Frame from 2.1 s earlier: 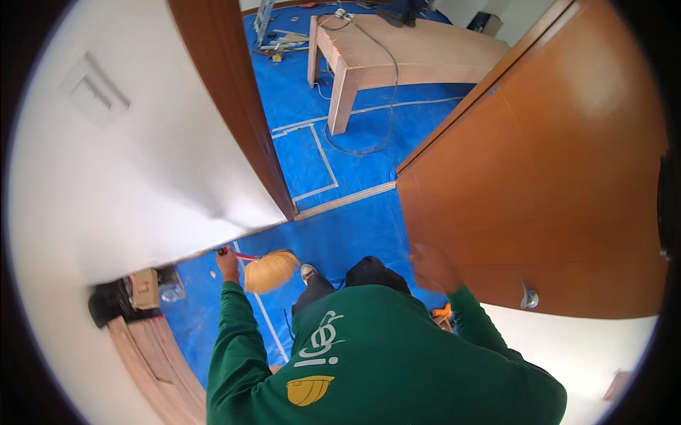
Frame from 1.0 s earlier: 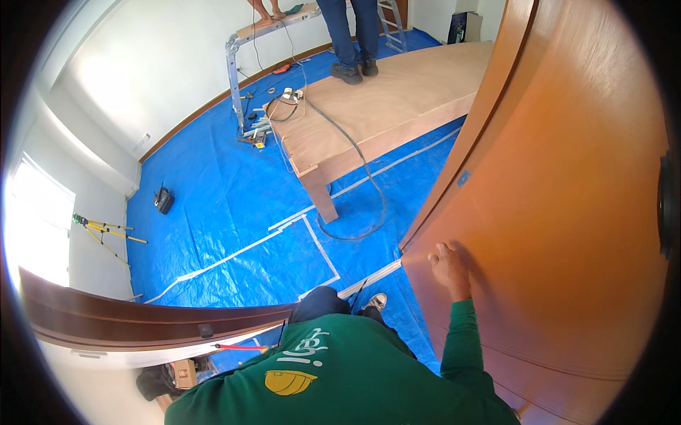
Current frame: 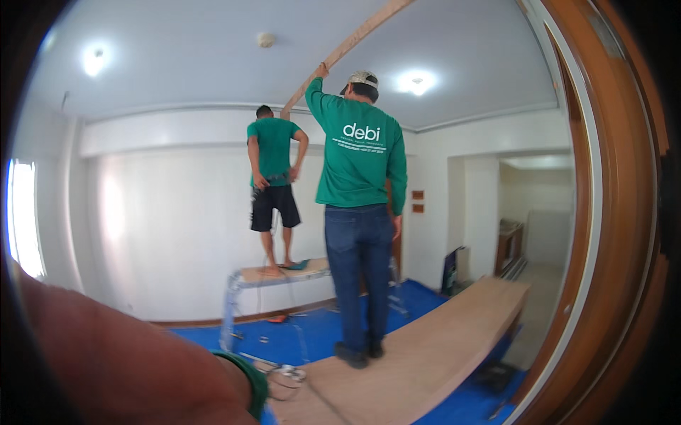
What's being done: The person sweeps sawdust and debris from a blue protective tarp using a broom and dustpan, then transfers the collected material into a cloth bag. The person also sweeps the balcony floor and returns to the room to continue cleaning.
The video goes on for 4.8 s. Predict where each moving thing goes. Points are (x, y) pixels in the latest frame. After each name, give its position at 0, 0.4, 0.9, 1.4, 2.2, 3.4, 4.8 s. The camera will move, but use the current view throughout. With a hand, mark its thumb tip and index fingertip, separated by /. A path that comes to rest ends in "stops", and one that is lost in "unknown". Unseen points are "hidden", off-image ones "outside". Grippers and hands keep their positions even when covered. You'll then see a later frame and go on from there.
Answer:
left hand: (228, 310)/(207, 277) (191, 324)/(162, 286) (313, 407)/(309, 397) outside (415, 400)/(404, 383) (465, 366)/(467, 353) (564, 393)/(560, 398)

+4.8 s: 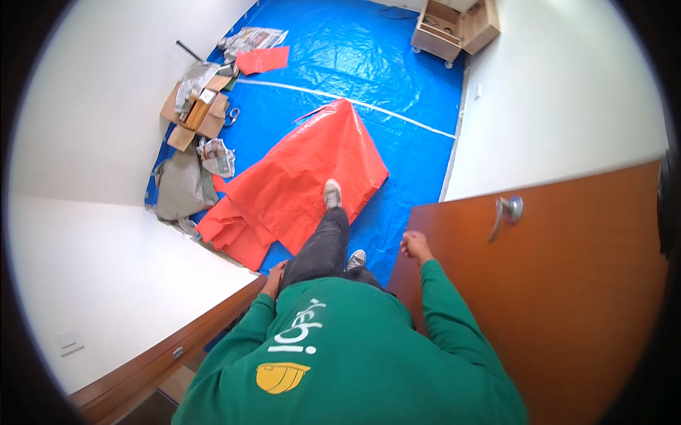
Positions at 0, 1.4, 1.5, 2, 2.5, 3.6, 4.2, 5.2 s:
green dustpan with black handle: (211, 64) (211, 64) (211, 64) (211, 64) (211, 64) (207, 54) (214, 57) (227, 44)
left hand: (292, 263)/(293, 261) (316, 171)/(312, 175) (318, 159)/(317, 166) (302, 106)/(307, 110) (262, 92)/(263, 95) (305, 22)/(310, 27) (280, 29)/(288, 36) (278, 33)/(285, 41)
right hand: (405, 234)/(402, 235) (436, 129)/(441, 133) (432, 104)/(434, 107) (375, 44)/(376, 48) (325, 21)/(327, 22) (184, 47)/(181, 51) (209, 33)/(211, 34) (226, 21)/(226, 20)

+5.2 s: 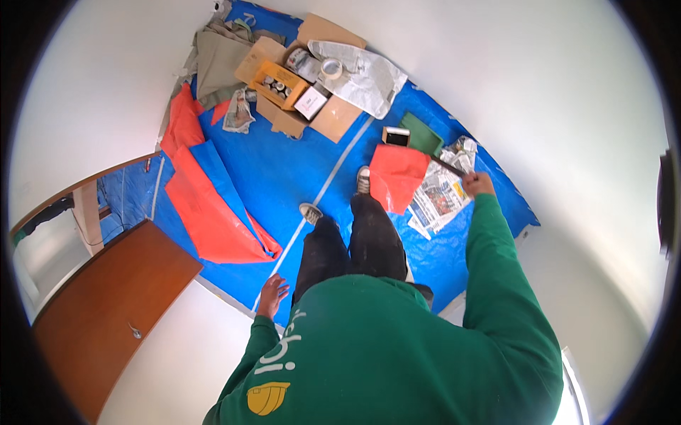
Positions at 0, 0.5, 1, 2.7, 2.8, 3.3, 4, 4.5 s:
green dustpan with black handle: (425, 141) (474, 190) (457, 186) (284, 190) (263, 199) (162, 208) (181, 193) (189, 188)
left hand: (279, 277)/(279, 273) (278, 267)/(278, 263) (286, 270)/(286, 258) (226, 292)/(231, 288) (218, 289)/(223, 285) (208, 295)/(212, 291) (177, 279)/(178, 276) (150, 258)/(153, 257)
right hand: (464, 162)/(467, 162) (479, 200)/(482, 199) (494, 222)/(495, 225) (254, 210)/(260, 203) (224, 212)/(229, 203) (137, 226)/(139, 219) (172, 230)/(176, 231) (172, 224)/(174, 223)

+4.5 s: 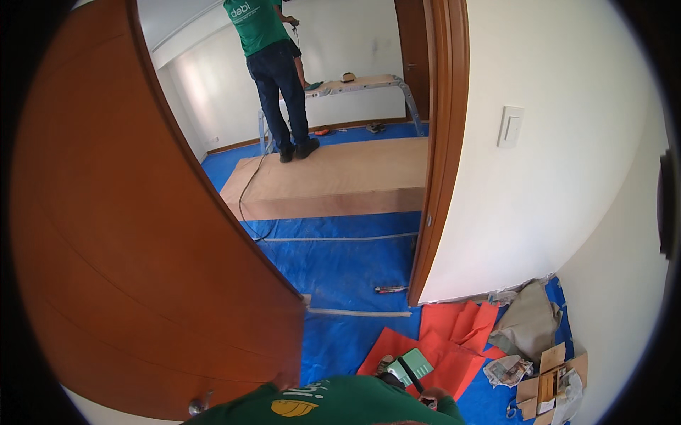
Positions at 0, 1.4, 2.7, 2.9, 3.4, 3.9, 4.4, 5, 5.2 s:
green dustpan with black handle: (410, 369) (341, 270) (273, 229) (265, 231) (250, 239) (227, 241) (213, 255) (200, 269) (195, 276)
left hand: (309, 365)/(310, 367) (330, 291)/(328, 277) (263, 230)/(261, 230) (254, 233)/(251, 234) (239, 239)/(238, 239) (220, 244)/(218, 242) (206, 259)/(205, 264) (192, 279)/(195, 284) (189, 285)/(194, 290)
right hand: (415, 400)/(418, 402) (347, 279)/(351, 284) (360, 215)/(362, 211) (340, 202)/(346, 200) (301, 197)/(308, 199) (303, 198)/(308, 199) (304, 199)/(308, 198) (261, 212)/(266, 211) (252, 216)/(257, 215)

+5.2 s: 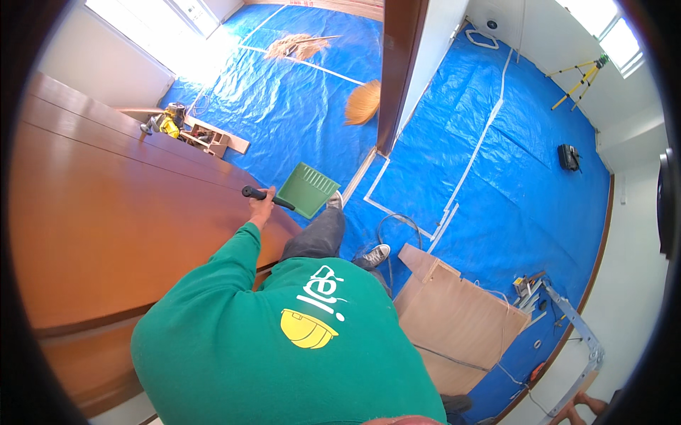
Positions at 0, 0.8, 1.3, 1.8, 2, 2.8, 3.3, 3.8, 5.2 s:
straw broom with red handle: (364, 102) (364, 102) (376, 97) (380, 114) (378, 114) (406, 83) (401, 75) (346, 54) (348, 52)
green dustpan with black handle: (304, 191) (285, 168) (275, 130) (263, 122) (267, 115) (269, 71) (261, 52) (258, 41) (258, 34)
left hand: (273, 188)/(270, 193) (264, 165)/(265, 174) (250, 145)/(253, 151) (241, 133)/(243, 141) (240, 122)/(243, 131) (248, 72)/(248, 78) (226, 53)/(226, 57) (230, 41)/(230, 48) (242, 34)/(240, 38)
right hand: (393, 311)/(390, 319) (390, 213)/(399, 221) (361, 57)/(373, 52) (403, 87)/(408, 89) (386, 92)/(389, 96) (374, 54)/(376, 58) (365, 42)/(363, 43) (329, 20)/(327, 22) (312, 23)/(312, 26)

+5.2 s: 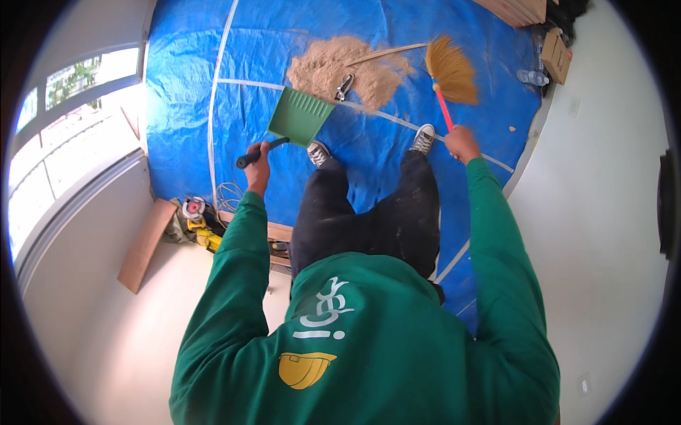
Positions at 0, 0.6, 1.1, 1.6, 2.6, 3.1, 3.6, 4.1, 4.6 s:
straw broom with red handle: (444, 81) (383, 92) (346, 96) (336, 97) (341, 89) (356, 90) (348, 92) (295, 105) (405, 78)
green dustpan with black handle: (297, 120) (265, 117) (261, 119) (264, 117) (264, 118) (280, 109) (298, 103) (276, 112) (290, 90)
left hand: (266, 143)/(261, 145) (243, 128)/(240, 130) (244, 133)/(243, 134) (253, 113)/(253, 121) (244, 148)/(243, 148) (253, 143)/(251, 141) (277, 120)/(277, 120) (273, 134)/(271, 128) (261, 132)/(259, 128)
right hand: (450, 136)/(448, 140) (389, 143)/(388, 144) (347, 147)/(349, 150) (344, 147)/(346, 151) (350, 143)/(349, 150) (361, 147)/(361, 151) (353, 147)/(355, 147) (330, 157)/(332, 156) (433, 208)/(442, 191)

